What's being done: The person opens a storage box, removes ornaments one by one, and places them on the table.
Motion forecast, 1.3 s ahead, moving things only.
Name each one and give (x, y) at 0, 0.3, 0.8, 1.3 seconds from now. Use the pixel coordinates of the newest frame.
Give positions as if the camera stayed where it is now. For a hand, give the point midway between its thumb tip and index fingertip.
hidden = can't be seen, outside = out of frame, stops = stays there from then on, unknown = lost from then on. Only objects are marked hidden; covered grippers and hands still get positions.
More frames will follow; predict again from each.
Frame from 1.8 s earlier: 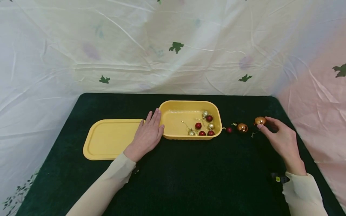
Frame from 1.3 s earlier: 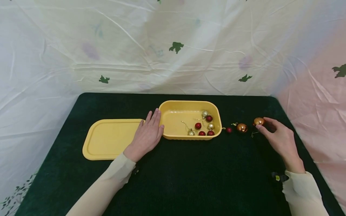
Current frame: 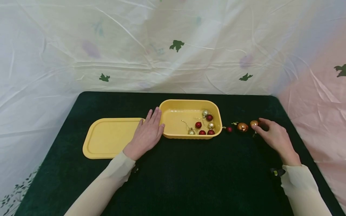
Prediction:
right hand: (257, 121) (259, 117) (239, 117) (207, 122)

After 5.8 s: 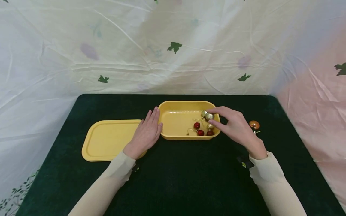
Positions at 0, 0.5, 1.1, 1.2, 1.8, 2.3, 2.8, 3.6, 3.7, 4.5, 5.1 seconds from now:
small gold ball ornament: (210, 117) (223, 121) (232, 128) (233, 129) (233, 135) (232, 138) (232, 139) (231, 140) (231, 140) hidden hidden
right hand: (209, 117) (223, 122) (232, 128) (232, 130) (233, 135) (232, 137) (232, 139) (231, 140) (231, 140) (222, 127) (203, 125)

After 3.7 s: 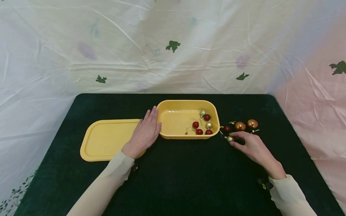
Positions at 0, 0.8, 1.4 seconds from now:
right hand: (230, 139) (221, 126) (202, 124)

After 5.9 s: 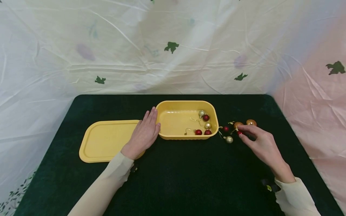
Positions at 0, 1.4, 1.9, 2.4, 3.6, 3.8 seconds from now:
right hand: (238, 132) (237, 138) (240, 137) (236, 132) (199, 126) (197, 126)

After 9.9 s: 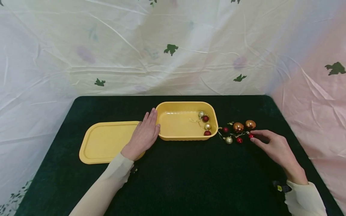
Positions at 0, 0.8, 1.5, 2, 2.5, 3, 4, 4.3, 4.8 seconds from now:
right hand: (252, 136) (249, 138) (248, 138) (248, 138) (251, 137) (238, 126) (197, 112) (195, 111) (191, 112)

